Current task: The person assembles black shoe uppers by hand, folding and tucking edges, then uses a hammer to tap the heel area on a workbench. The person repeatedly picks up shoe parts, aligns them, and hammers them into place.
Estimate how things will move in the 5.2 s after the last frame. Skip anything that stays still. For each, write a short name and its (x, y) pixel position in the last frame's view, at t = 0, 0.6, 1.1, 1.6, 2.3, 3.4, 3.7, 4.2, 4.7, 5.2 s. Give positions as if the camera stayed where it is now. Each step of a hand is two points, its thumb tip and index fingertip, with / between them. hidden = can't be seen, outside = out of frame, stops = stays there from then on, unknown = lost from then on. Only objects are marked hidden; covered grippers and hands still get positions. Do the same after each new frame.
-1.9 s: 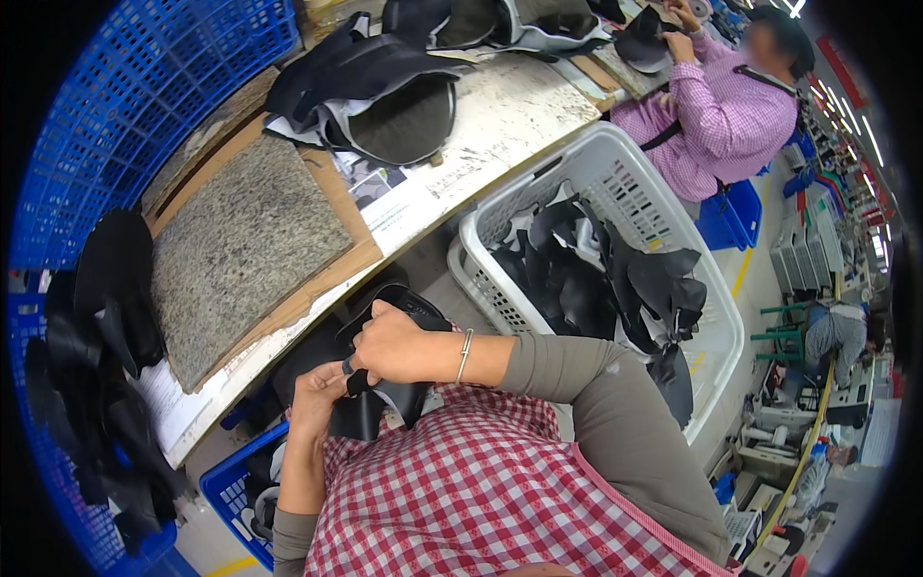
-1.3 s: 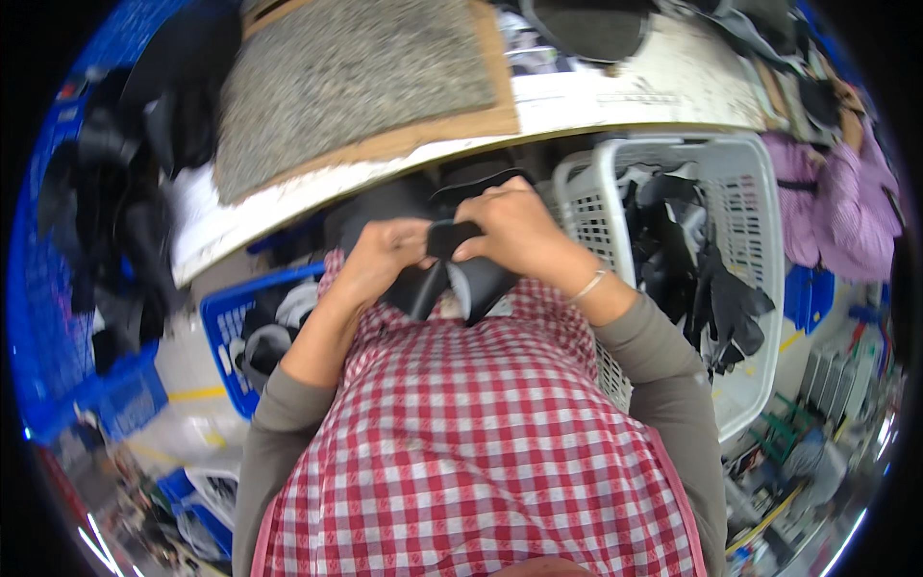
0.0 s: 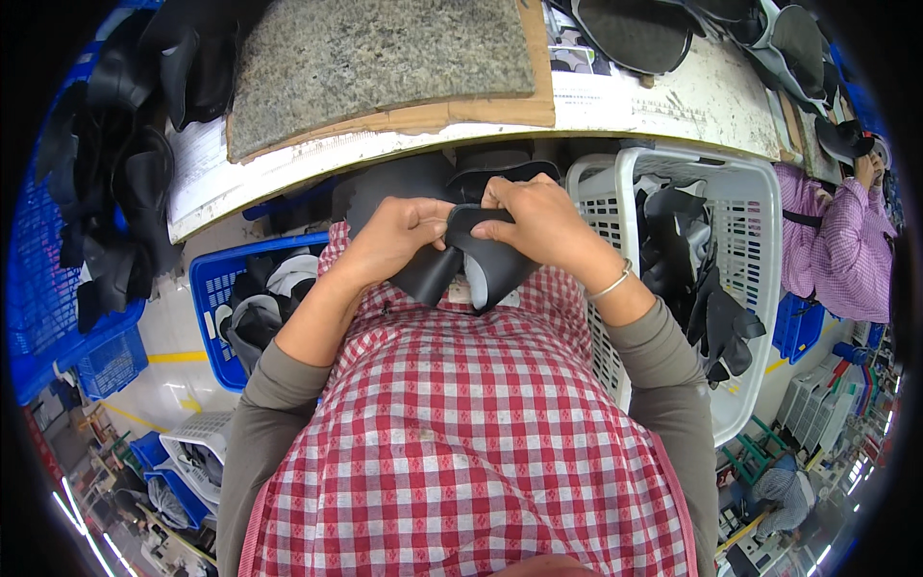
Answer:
black leather shoe upper: (470, 251) (464, 247) (473, 245) (474, 241) (474, 238) (353, 68) (356, 9) outside outside outside
black leather shoe upper with white lining: outside outside outside outside outside outside outside outside (452, 68) (260, 80)
thin metal hand tool: hidden hidden hidden hidden hidden hidden hidden outside (552, 8) (555, 23)
left hand: (446, 230)/(460, 218) (447, 244)/(453, 230) (472, 243)/(475, 228) (470, 250)/(485, 208) (475, 238)/(485, 212) (211, 55)/(196, 22) (352, 93)/(309, 28) (237, 34)/outside (381, 114)/(385, 89) (207, 152)/(191, 116)
right hand: (479, 236)/(495, 206) (501, 239)/(507, 200) (499, 238)/(514, 198) (512, 224)/(528, 209) (514, 215)/(531, 215) (458, 146)/(470, 108) (502, 69)/(516, 42) outside (490, 114)/(470, 86) (558, 41)/(566, 30)

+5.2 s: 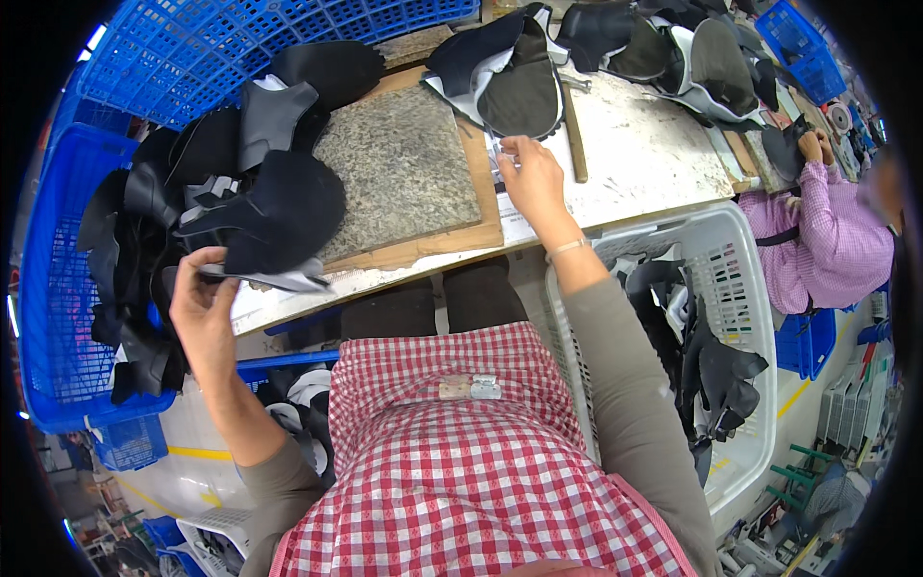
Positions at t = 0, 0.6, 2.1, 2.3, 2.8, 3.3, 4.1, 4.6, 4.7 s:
black leather shoe upper with white lining: (271, 224) (279, 215) (358, 201) (376, 196) (356, 216) (359, 206) (380, 222) stops
thin metal hand tool: (495, 146) (403, 74) hidden hidden hidden hidden hidden hidden hidden
left hand: (236, 283)/(222, 254) (254, 290)/(243, 278) (350, 276)/(349, 261) (362, 282)/(355, 265) (347, 298)/(332, 308) (315, 280)/(317, 221) (353, 292)/(360, 265) stops
right hand: (503, 161)/(508, 148) (435, 70)/(431, 63) (430, 257)/(407, 194) (382, 268)/(369, 249) (365, 279)/(366, 273) (363, 268)/(363, 260) (419, 248)/(415, 234) (431, 246)/(416, 234) (431, 247)/(416, 234)

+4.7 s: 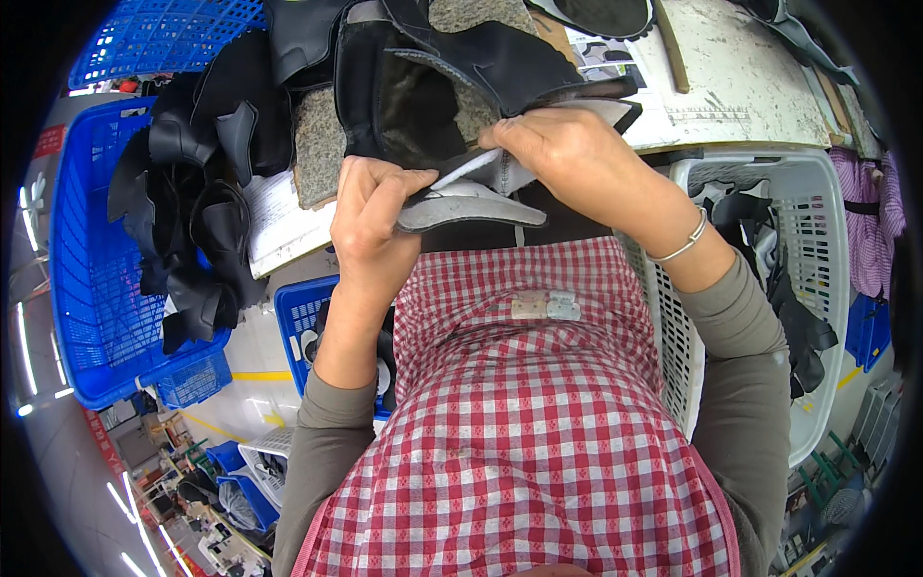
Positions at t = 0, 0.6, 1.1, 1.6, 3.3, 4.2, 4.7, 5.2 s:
black leather shoe upper with white lining: (454, 113) (467, 126) (474, 124) (488, 130) (494, 100) (518, 19) (491, 60) (487, 201)
left hand: (418, 203)/(426, 171) (436, 227)/(436, 205) (438, 223)/(454, 187) (442, 237)/(448, 203) (520, 203)/(515, 192) (486, 149)/(519, 110) (475, 99)/(500, 99) (276, 204)/(317, 201)
right hand: (513, 150)/(495, 134) (521, 195)/(505, 180) (523, 201)/(507, 185) (536, 216)/(521, 201) (583, 127)/(541, 101) (543, 58)/(540, 69) (539, 85)/(536, 80) (570, 258)/(568, 244)

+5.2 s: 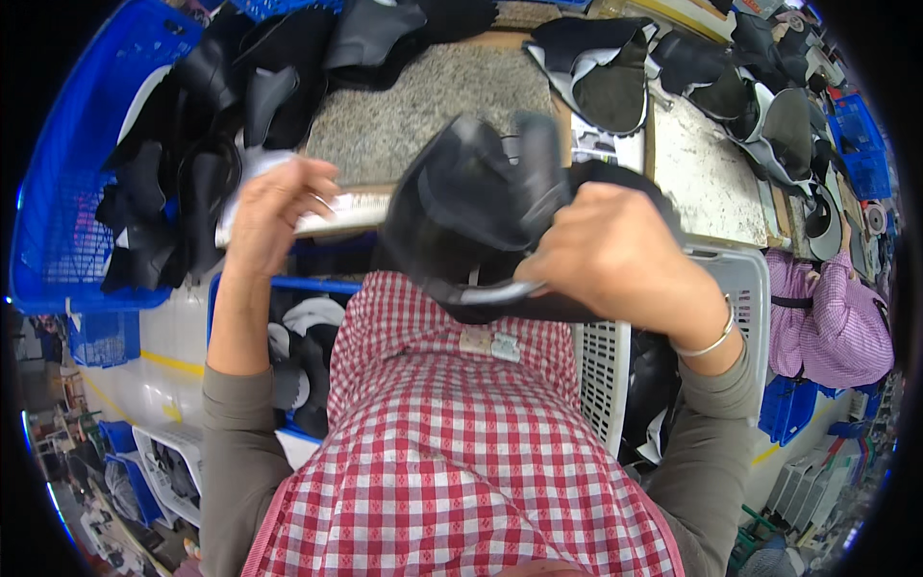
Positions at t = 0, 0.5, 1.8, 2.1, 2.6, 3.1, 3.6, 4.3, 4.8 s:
black leather shoe upper with white lining: (498, 224) (490, 298) (478, 304) (476, 306) (462, 310) (481, 328) stops
left hand: (304, 166)/(338, 180) (451, 321)/(453, 286) (459, 314)/(478, 303) (465, 311)/(478, 303) (450, 276)/(446, 267) (472, 261)/(475, 267) (464, 292)/(486, 286) (478, 301)/(488, 298) (463, 289)/(477, 285)
right hand: (551, 282)/(552, 270) (502, 334)/(502, 330) (484, 315)/(501, 324) (484, 316)/(500, 324) (459, 290)/(469, 271) (512, 333)/(527, 334) (507, 331)/(519, 326) (493, 318)/(506, 316) (489, 319)/(493, 310)

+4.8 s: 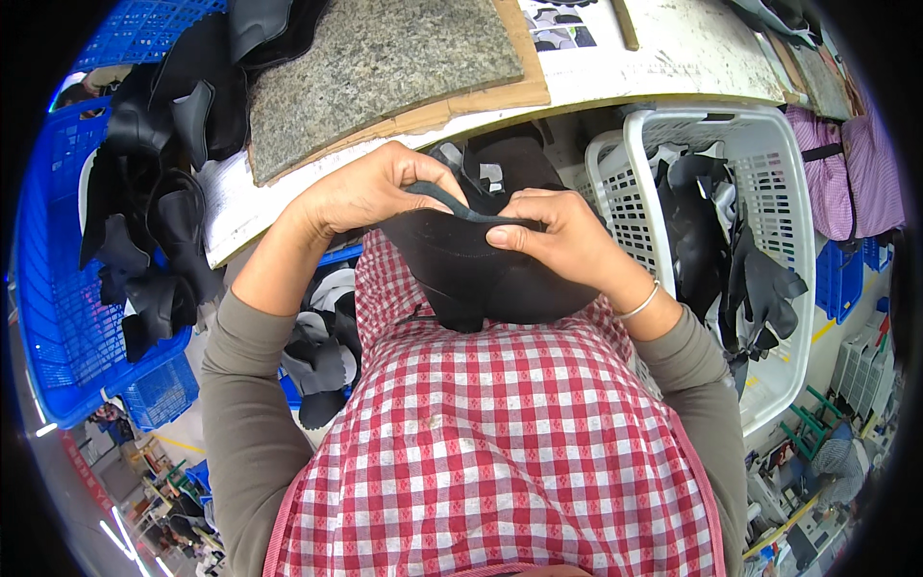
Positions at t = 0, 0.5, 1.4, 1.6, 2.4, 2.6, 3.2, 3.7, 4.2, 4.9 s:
black leather shoe upper with white lining: (483, 248) (479, 241) (472, 247) (473, 246) (351, 264) (388, 293) (485, 246) (460, 235) (429, 225) (440, 221)
left hand: (447, 220)/(463, 210) (448, 210)/(448, 200) (451, 219)/(439, 202) (459, 212)/(445, 195) (240, 139)/(259, 167) (352, 139)/(375, 140) (483, 239)/(476, 226) (388, 286)/(370, 219) (376, 180)/(362, 164) (433, 257)/(437, 243)
right hand: (488, 243)/(492, 232) (492, 238)/(506, 233) (469, 217)/(493, 212) (468, 197)/(489, 203) (515, 137)/(497, 80) (485, 227)/(471, 207) (531, 225)/(525, 195) (525, 209)/(532, 185) (513, 227)/(523, 186) (536, 241)/(541, 219)

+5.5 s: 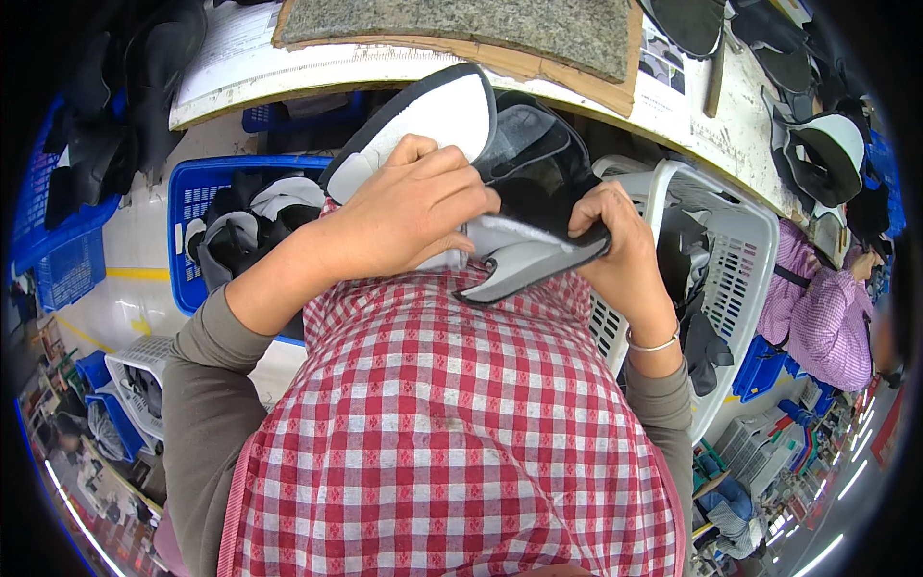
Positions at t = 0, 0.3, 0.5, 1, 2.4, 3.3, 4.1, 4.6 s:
black leather shoe upper with white lining: (490, 188) (515, 173) (514, 177) (506, 172) (500, 171) (489, 193) (485, 199) (484, 202)
left hand: (473, 237)/(480, 216) (455, 246)/(468, 228) (461, 250)/(474, 234) (473, 231)/(481, 227) (464, 192)/(475, 187) (482, 175)/(496, 167) (488, 174)/(498, 166) (494, 187)/(498, 181)
right hand: (572, 252)/(582, 231) (593, 292)/(597, 257) (583, 286)/(584, 241) (554, 247)/(565, 222) (512, 185)/(510, 159) (515, 201)/(527, 182) (522, 190)/(540, 176) (521, 192)/(541, 171)

